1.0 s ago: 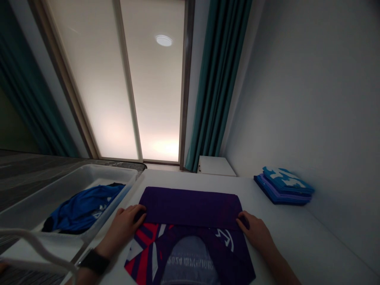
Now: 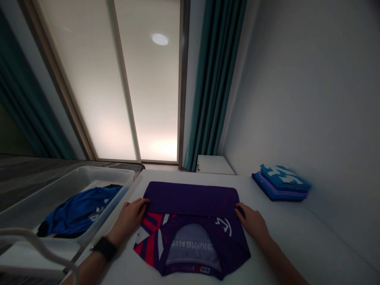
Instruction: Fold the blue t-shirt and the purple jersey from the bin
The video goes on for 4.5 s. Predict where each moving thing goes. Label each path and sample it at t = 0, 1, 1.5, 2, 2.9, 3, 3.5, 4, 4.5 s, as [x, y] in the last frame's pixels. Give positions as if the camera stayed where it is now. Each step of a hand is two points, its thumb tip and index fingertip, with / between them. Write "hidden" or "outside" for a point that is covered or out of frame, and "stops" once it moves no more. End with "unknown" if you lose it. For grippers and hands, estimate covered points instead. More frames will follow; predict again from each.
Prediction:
left hand: [146, 204]/[151, 203] [142, 201]/[145, 204] [141, 202]/[146, 202] [142, 200]/[146, 198] [150, 178]/[152, 180] [150, 177]/[152, 180] [151, 181]/[151, 181] stops
right hand: [237, 209]/[235, 209] [181, 203]/[177, 205] [145, 209]/[149, 203] [162, 181]/[161, 186] [157, 181]/[156, 185] [154, 185]/[152, 188] [145, 206]/[145, 210] [144, 211]/[141, 208] [151, 201]/[156, 188]

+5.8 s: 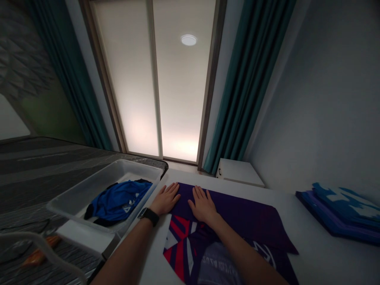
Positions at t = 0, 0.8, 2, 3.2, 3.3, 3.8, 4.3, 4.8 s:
purple jersey with red and white pattern: [226, 236] [226, 236] [226, 236] [226, 236] [226, 236] [225, 230] [226, 230] [222, 229]
left hand: [178, 197]/[182, 188] [188, 197]/[187, 187] [198, 211]/[198, 196] [284, 237]/[283, 233] [291, 242]/[291, 239] [300, 253]/[293, 245] [281, 228]/[289, 231] [258, 194]/[258, 194]
right hand: [189, 200]/[193, 188] [212, 204]/[216, 193] [224, 215]/[226, 202] [287, 205]/[277, 200] [289, 205]/[280, 201] [292, 206]/[284, 201] [292, 206]/[284, 202] [280, 207]/[272, 200]

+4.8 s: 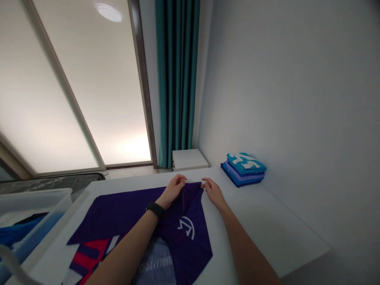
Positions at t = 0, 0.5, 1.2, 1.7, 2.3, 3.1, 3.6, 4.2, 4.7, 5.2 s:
left hand: [186, 180]/[187, 180] [195, 186]/[198, 187] [199, 203]/[200, 203] [200, 205]/[201, 206] [192, 197]/[192, 188] [169, 198]/[169, 187] [135, 203]/[136, 191] [135, 206]/[134, 193] [139, 211]/[139, 196] [140, 207]/[141, 193]
right hand: [206, 184]/[201, 180] [204, 183]/[200, 181] [199, 183]/[196, 180] [201, 181]/[198, 180] [201, 180]/[195, 179] [191, 192]/[192, 183] [190, 191]/[192, 182] [171, 202]/[177, 189] [173, 200]/[177, 187] unknown

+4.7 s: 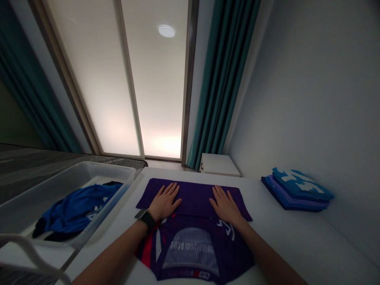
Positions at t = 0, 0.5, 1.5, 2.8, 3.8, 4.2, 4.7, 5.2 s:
left hand: [181, 199]/[181, 187] [182, 197]/[182, 185] [163, 193]/[163, 182] [165, 189]/[166, 180] [154, 188]/[156, 182] [153, 190]/[156, 183] [151, 190]/[156, 183] [150, 191]/[157, 187]

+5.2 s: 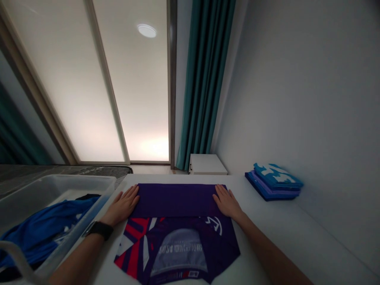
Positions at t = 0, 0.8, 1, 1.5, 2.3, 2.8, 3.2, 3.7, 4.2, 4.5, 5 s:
purple jersey with red and white pattern: [178, 224] [183, 221] [183, 222] [182, 220] [183, 209] [182, 213] [180, 232] [180, 234] [182, 234] [180, 229] [180, 229]
left hand: [134, 201]/[142, 195] [142, 187]/[148, 184] [141, 187]/[146, 186] [138, 186]/[141, 186] [150, 175]/[144, 176] [135, 178]/[133, 179] [111, 231]/[114, 232] [113, 243]/[105, 250] [122, 243]/[131, 229] [175, 228]/[180, 209] [181, 220]/[184, 205]
right hand: [214, 195]/[215, 186] [222, 187]/[218, 185] [223, 188]/[220, 188] [223, 189]/[223, 190] [223, 178]/[222, 177] [235, 185]/[235, 184] [247, 231]/[246, 232] [245, 239]/[244, 236] [240, 234]/[238, 225] [194, 225]/[192, 208] [185, 217]/[184, 203]

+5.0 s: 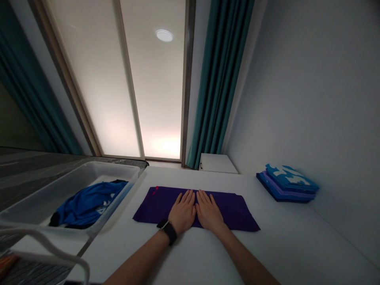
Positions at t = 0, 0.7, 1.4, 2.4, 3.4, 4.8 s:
left hand: [194, 207]/[196, 195] [159, 203]/[159, 191] [189, 201]/[190, 190] [162, 196]/[163, 183] [191, 202]/[195, 191] [192, 202]/[195, 191]
right hand: [198, 205]/[197, 193] [196, 206]/[196, 194] [196, 205]/[197, 193] [195, 205]/[197, 193] [222, 202]/[225, 192] [236, 213]/[237, 200]

